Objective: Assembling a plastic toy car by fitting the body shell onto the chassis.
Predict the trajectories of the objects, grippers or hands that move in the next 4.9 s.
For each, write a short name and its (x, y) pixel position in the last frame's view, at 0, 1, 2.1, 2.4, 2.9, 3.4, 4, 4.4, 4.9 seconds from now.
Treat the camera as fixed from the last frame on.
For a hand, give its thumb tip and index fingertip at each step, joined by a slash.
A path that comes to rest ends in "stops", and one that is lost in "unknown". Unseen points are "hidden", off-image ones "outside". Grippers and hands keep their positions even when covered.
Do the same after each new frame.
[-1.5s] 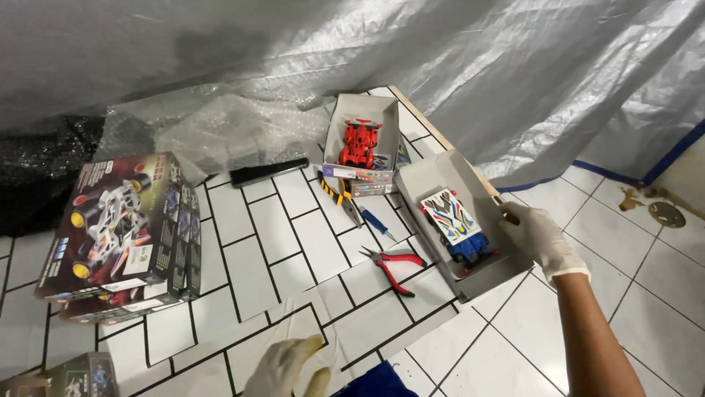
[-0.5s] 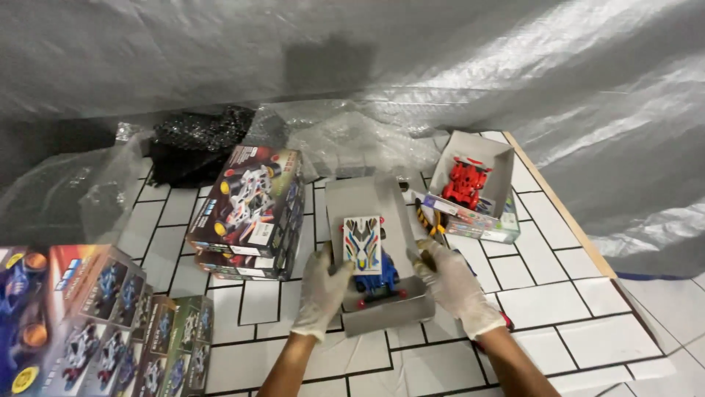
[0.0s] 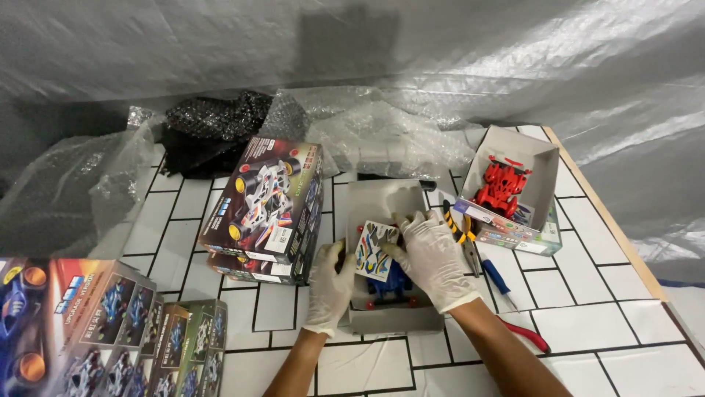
grey cardboard box tray: (391, 258) (403, 268) stops
colourful sticker sheet: (376, 250) (411, 203) (394, 261) stops
blue toy car body shell: (389, 280) (389, 280) (373, 254) (376, 256) (379, 257) (379, 256) (384, 267) (380, 263) (376, 257)
black toy car chassis: (390, 296) (390, 296) (366, 247) (369, 250) (370, 251) (368, 251) (374, 258) (370, 257) (365, 254)
small red guide roller: hidden (369, 237) (366, 216) (368, 216) (371, 218) (365, 216) stops
left hand: (358, 255)/(350, 244) (403, 303)/(375, 277) (369, 268)/(356, 261) (373, 267)/(360, 262) (375, 267)/(362, 265) (372, 267)/(360, 264) (378, 276)/(366, 275) (376, 275)/(365, 269) (371, 272)/(361, 244)
right hand: (389, 244)/(401, 219) (428, 190)/(425, 184) (397, 208)/(395, 204) (400, 215)/(400, 216) (394, 212)/(391, 203) (400, 217)/(396, 205) (375, 220)/(381, 226) (375, 219)/(388, 217) (378, 217)/(380, 217)

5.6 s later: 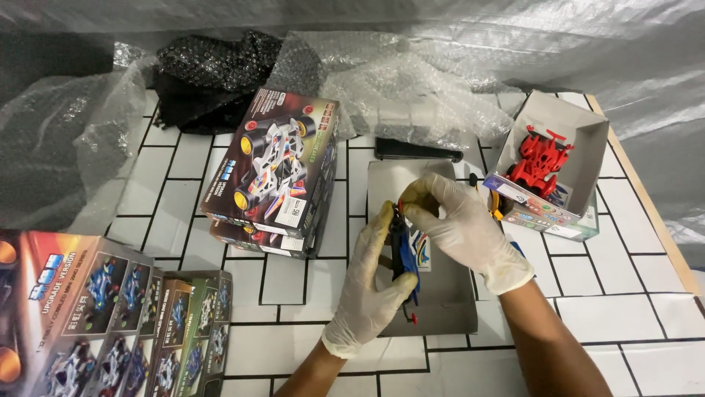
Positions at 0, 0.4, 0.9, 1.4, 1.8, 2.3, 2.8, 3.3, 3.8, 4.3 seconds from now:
blue toy car body shell: (408, 251) (407, 252) (394, 240) (357, 227) (362, 226) (360, 224) (354, 221) stops
black toy car chassis: (398, 254) (397, 254) (384, 244) (349, 235) (355, 233) (353, 233) (349, 230) stops
small red guide roller: (401, 204) hidden hidden hidden hidden hidden (379, 272) stops
small red guide roller: hidden hidden hidden hidden hidden (403, 228) (405, 221) (413, 217) (421, 211) (421, 211)
small red guide roller: hidden hidden (404, 303) (402, 278) (403, 280) (404, 276) (398, 273) (411, 262) hidden hidden
left hand: (408, 274)/(389, 211) (410, 273)/(392, 211) (395, 259)/(359, 200) (378, 256)/(328, 200) (381, 255)/(341, 205) (379, 254)/(335, 203) (372, 247)/(318, 195) (381, 247)/(318, 202) (383, 245)/(309, 205) (382, 242)/(306, 204)
right hand: (409, 207)/(403, 207) (408, 212)/(401, 202) (422, 215)/(419, 198) (404, 221)/(418, 239) (409, 223)/(405, 228) (402, 233)/(400, 232) (406, 228)/(400, 219) (403, 244)/(398, 247) (405, 258)/(403, 254) (402, 260)/(407, 259)

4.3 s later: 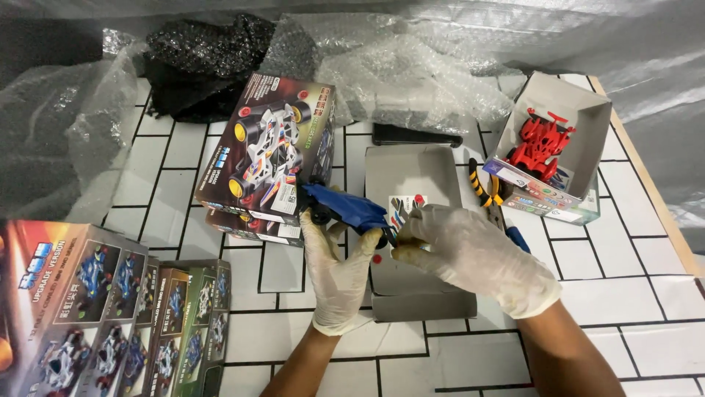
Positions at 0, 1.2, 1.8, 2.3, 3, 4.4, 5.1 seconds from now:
blue toy car body shell: (347, 208) (350, 210) (369, 207) (368, 213) (371, 213) (408, 207) (411, 202)
black toy car chassis: (343, 217) (345, 220) (362, 216) (361, 222) (365, 222) (376, 211) (383, 217)
left hand: (380, 230)/(302, 191) (372, 238)/(318, 184) (396, 245)/(344, 188) (391, 241)/(342, 190) (396, 241)/(348, 193) (371, 224)/(354, 196) (384, 228)/(373, 205)
right hand: (401, 247)/(405, 247) (399, 239)/(398, 227) (407, 242)/(408, 232) (404, 238)/(407, 233) (413, 228)/(416, 225) (411, 233)/(415, 219) (418, 224)/(434, 228)

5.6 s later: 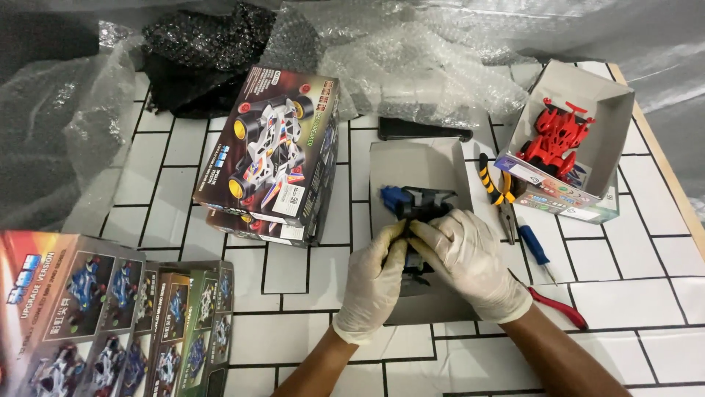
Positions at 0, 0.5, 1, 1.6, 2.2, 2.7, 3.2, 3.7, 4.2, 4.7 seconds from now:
black toy car chassis: (420, 228) (413, 228) (394, 221) (386, 216) (369, 232) (376, 236) (362, 220) (429, 235) (427, 243) (427, 243)
small silver and blue motor: (396, 244) (396, 245) (397, 247) (401, 238) hidden hidden hidden (459, 203) (437, 217) hidden
left hand: (402, 242)/(408, 225) (402, 241)/(405, 225) (383, 230)/(384, 217) (398, 230)/(385, 206) (400, 214)/(375, 199) (392, 234)/(390, 222) (395, 220)/(384, 213) (433, 232)/(414, 217) (426, 232)/(412, 211) (444, 269)/(426, 257)
right hand: (414, 235)/(416, 221) (418, 233)/(414, 220) (436, 209)/(433, 203) (417, 223)/(422, 213) (391, 257)/(401, 217) (398, 249)/(411, 224) (396, 253)/(413, 233) (444, 206)/(455, 196) (423, 226)/(434, 202) (429, 272)/(431, 243)

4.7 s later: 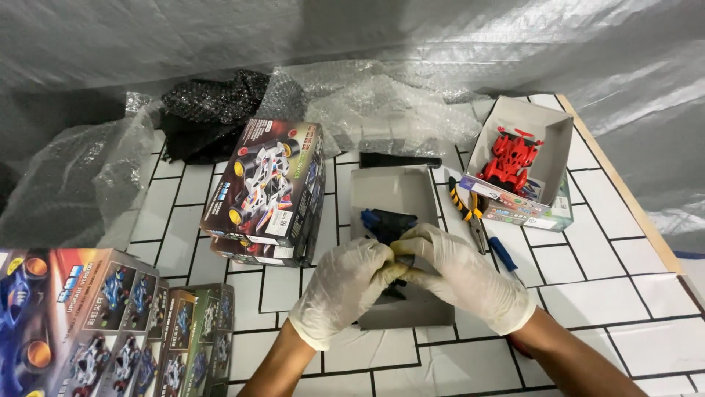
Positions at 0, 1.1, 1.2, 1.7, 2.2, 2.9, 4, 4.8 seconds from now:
small silver and blue motor: hidden (384, 263) (384, 261) (387, 285) (391, 311) (318, 320) hidden hidden
left hand: (405, 268)/(391, 261) (386, 274)/(387, 252) (389, 275)/(384, 247) (392, 295)/(383, 293) (398, 325)/(382, 322) (384, 331)/(388, 336) (369, 199)/(364, 200) (384, 248)/(376, 217)
right hand: (394, 273)/(393, 248) (396, 269)/(389, 261) (397, 268)/(392, 264) (397, 292)/(391, 283) (409, 316)/(416, 322) (449, 319)/(441, 333) (411, 241)/(411, 220) (409, 224)/(420, 217)

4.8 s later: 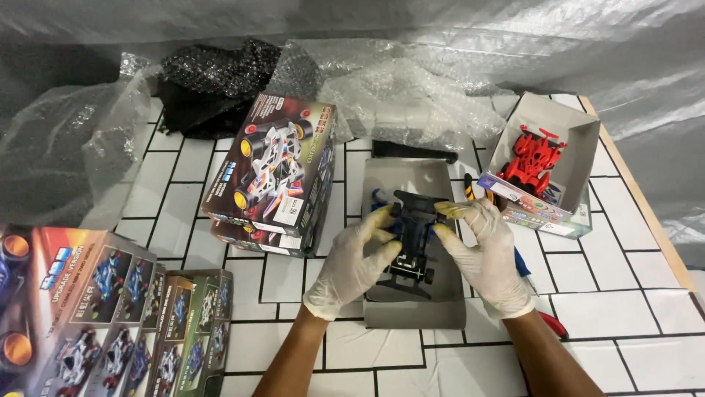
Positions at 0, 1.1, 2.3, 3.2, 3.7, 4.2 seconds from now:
black toy car chassis: (414, 238) (419, 224) (406, 210) (418, 218) (418, 215) (406, 209)
left hand: (402, 247)/(395, 212) (404, 243)/(398, 209) (390, 232)/(383, 219) (405, 239)/(399, 226) (401, 239)/(397, 226) (390, 232)/(384, 220)
right hand: (432, 224)/(445, 217) (407, 257)/(406, 238) (442, 236)/(440, 233) (418, 250)/(415, 229) (419, 252)/(421, 247) (426, 238)/(432, 225)

